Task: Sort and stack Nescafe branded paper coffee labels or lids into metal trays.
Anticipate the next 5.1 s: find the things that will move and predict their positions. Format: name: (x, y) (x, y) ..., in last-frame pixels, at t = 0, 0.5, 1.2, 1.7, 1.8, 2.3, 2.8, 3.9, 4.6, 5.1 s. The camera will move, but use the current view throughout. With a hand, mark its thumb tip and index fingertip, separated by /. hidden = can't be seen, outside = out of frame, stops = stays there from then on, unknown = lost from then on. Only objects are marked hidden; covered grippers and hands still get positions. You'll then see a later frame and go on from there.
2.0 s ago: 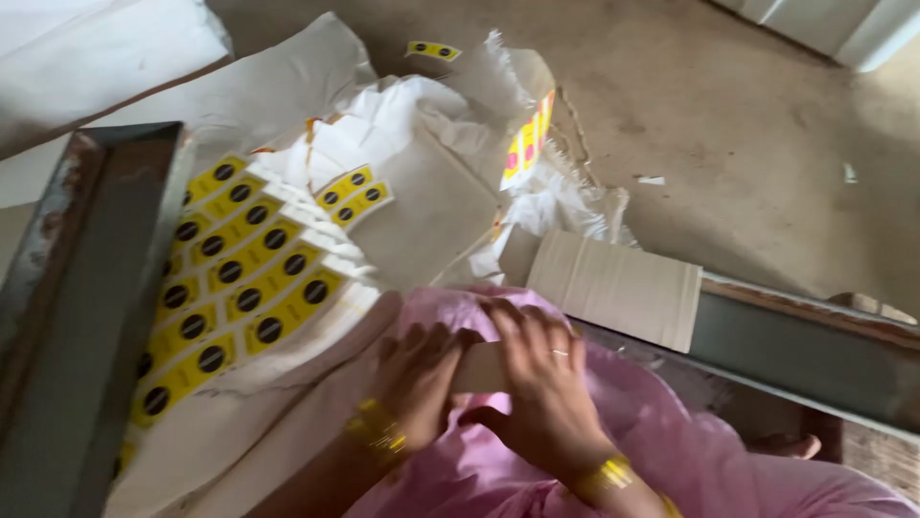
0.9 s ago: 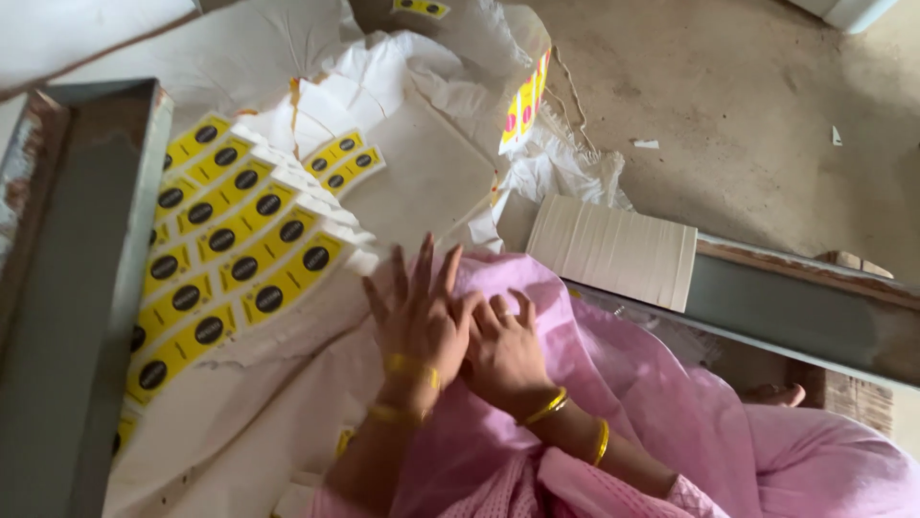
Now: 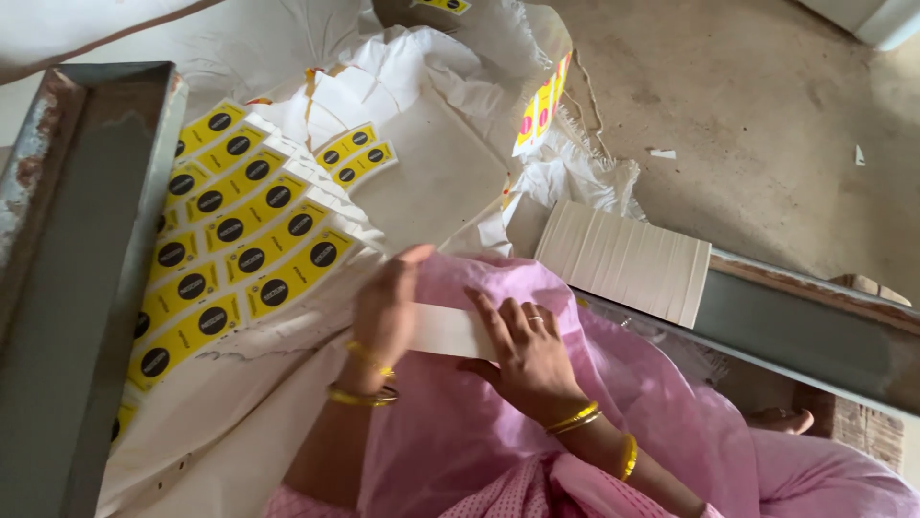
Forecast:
stack of yellow Nescafe labels with white edges: (451, 332) (454, 331) (477, 326) (757, 271) (743, 285) (710, 286) (712, 284) hidden hidden hidden
left hand: (415, 275)/(431, 256) (378, 323)/(405, 283) (442, 325)/(456, 292) (655, 284)/(689, 236) (660, 295)/(686, 252) (708, 338)/(713, 267) (710, 342)/(720, 279) (670, 325)/(719, 309) (674, 327)/(725, 311) (687, 336)/(736, 315)
right hand: (458, 367)/(478, 286) (465, 363)/(485, 301) (470, 355)/(488, 299) (737, 284)/(772, 277) (729, 291)/(764, 295) (721, 263)/(719, 267) (724, 259)/(720, 261) (727, 268)/(721, 270) stops

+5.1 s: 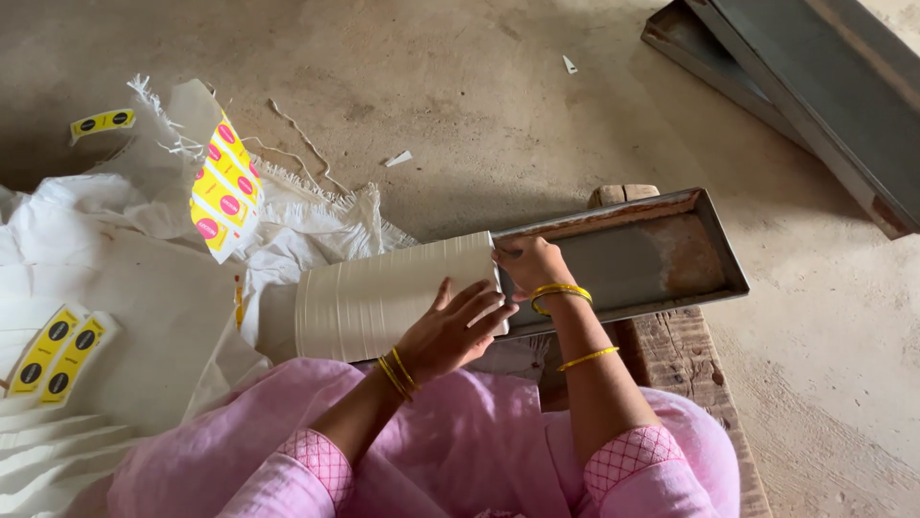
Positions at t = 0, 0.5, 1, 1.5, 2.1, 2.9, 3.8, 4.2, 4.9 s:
double bundle of yellow Nescafe labels: (59, 354) (59, 354) (59, 354) (59, 354) (59, 354) (59, 354) (64, 321) (56, 337) (55, 330)
left hand: (490, 343)/(512, 304) (477, 324)/(471, 264) (465, 346)/(485, 291) (445, 349)/(461, 289) (473, 330)/(473, 276) (173, 310)/(144, 297) (116, 329)/(90, 262) outside outside
right hand: (493, 252)/(500, 250) (495, 259)/(497, 249) (487, 267)/(500, 246) (488, 267)/(501, 242) (489, 275)/(498, 245) (508, 256)/(522, 221) (152, 276)/(151, 305) (85, 289)/(104, 313) (22, 286)/(99, 275)

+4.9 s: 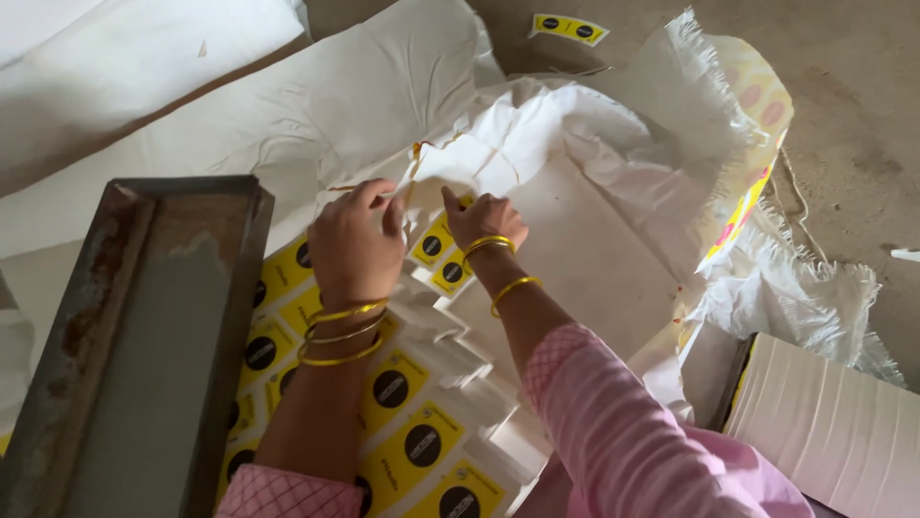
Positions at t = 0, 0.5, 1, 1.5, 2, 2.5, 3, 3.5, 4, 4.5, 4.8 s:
double bundle of yellow Nescafe labels: (448, 250) (441, 251) (442, 248) (435, 250) (483, 230) outside outside outside outside outside outside
left hand: (396, 201)/(389, 185) (396, 197)/(389, 188) (395, 195)/(390, 188) (394, 197)/(389, 190) (398, 202)/(392, 192) outside/(816, 407) outside outside outside outside outside
right hand: (439, 191)/(483, 208) (429, 191)/(473, 211) (449, 198)/(474, 214) (423, 195)/(465, 216) (498, 185)/(528, 207) (791, 384)/(884, 412) outside outside outside outside outside

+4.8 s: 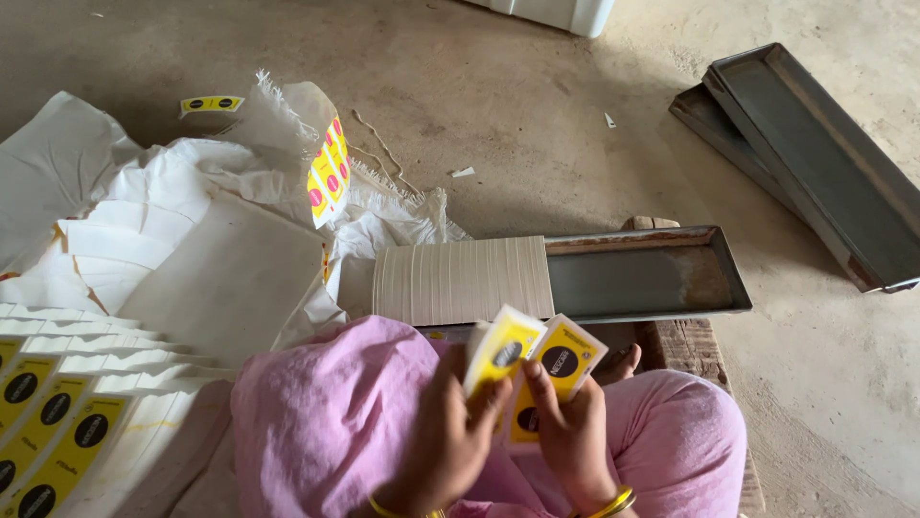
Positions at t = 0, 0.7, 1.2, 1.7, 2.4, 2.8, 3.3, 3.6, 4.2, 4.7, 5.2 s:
double bundle of yellow Nescafe labels: (529, 371) (554, 386) (494, 372) (314, 419) (302, 424) (318, 419) (344, 416) (338, 421) (309, 425) (282, 431) (289, 427)
left hand: (503, 380)/(489, 350) (364, 324)/(402, 320) (482, 388)/(470, 346) (293, 456)/(278, 366) (192, 502)/(211, 431) (223, 464)/(192, 414) (297, 384)/(284, 360) (300, 382)/(287, 363) (256, 457)/(280, 393) (164, 472)/(208, 408) (188, 475)/(222, 407)
right hand: (533, 370)/(523, 379) (579, 351)/(545, 371) (539, 365)/(462, 362) (370, 470)/(398, 323) (314, 456)/(308, 383) (325, 450)/(327, 380) (340, 436)/(343, 368) (393, 365)/(340, 348) (316, 459)/(313, 376) (304, 463)/(298, 388) (299, 461)/(303, 390)

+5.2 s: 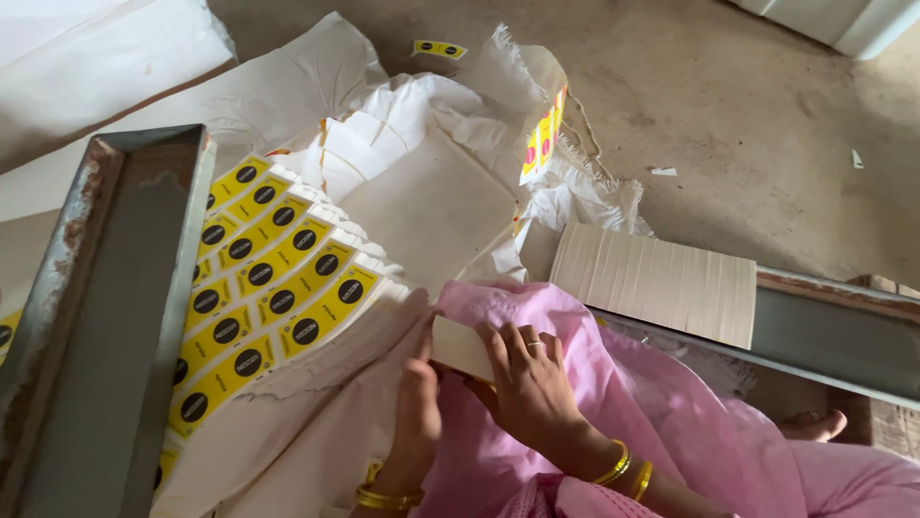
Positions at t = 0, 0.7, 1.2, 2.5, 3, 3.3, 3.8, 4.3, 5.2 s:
double bundle of yellow Nescafe labels: (466, 350) (478, 366) (580, 303) (758, 295) (762, 300) hidden hidden hidden hidden
bundle of yellow Nescafe labels: (316, 298) (316, 298) (316, 298) (316, 298) (316, 298) (316, 298) (316, 298) (303, 281) (317, 296)
left hand: (389, 358)/(409, 314) (490, 397)/(464, 324) (527, 307)/(576, 266) (781, 343)/(782, 273) (763, 329)/(782, 267) (452, 250)/(441, 222) (374, 298)/(336, 230) (324, 299)/(312, 284) (373, 325)/(341, 285)
right hand: (467, 382)/(486, 322) (475, 389)/(491, 336) (576, 340)/(586, 295) (772, 275)/(769, 275) (784, 274)/(764, 282) (804, 281)/(805, 280) (575, 302)/(568, 281) (329, 221)/(341, 246) (362, 260)/(370, 279)

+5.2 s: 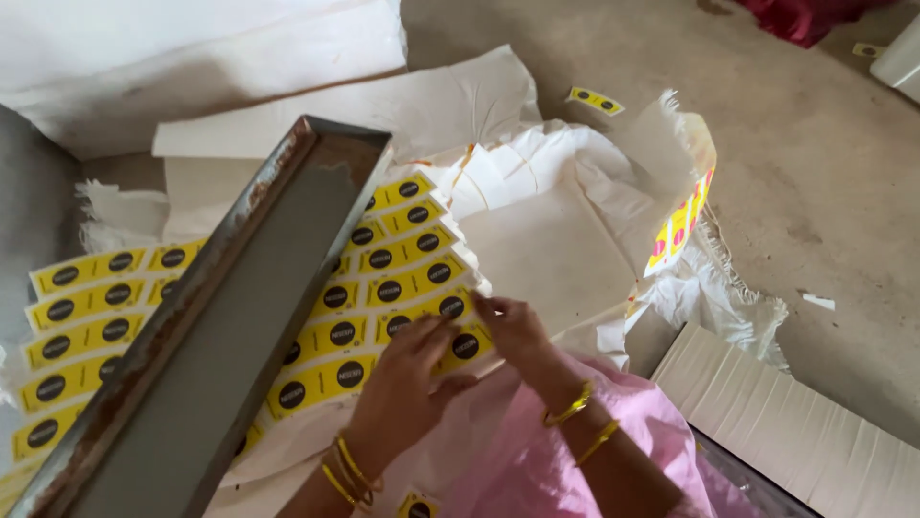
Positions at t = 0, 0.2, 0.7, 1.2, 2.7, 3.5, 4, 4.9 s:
bundle of yellow Nescafe labels: (436, 334) (441, 333) (446, 335) (420, 345) (398, 345) (436, 348) (397, 327) (432, 322)
left hand: (474, 378)/(455, 326) (467, 370)/(457, 319) (451, 378)/(458, 362) (403, 301)/(415, 263) (373, 303)/(387, 264) (370, 293)/(385, 262) (372, 290)/(380, 262) (365, 300)/(384, 269)
right hand: (474, 301)/(472, 319) (531, 300)/(514, 315) (475, 254)/(450, 280) (434, 281)/(453, 282) (406, 285)/(408, 277) (536, 289)/(455, 306) (415, 331)/(426, 304) (444, 319)/(453, 308)

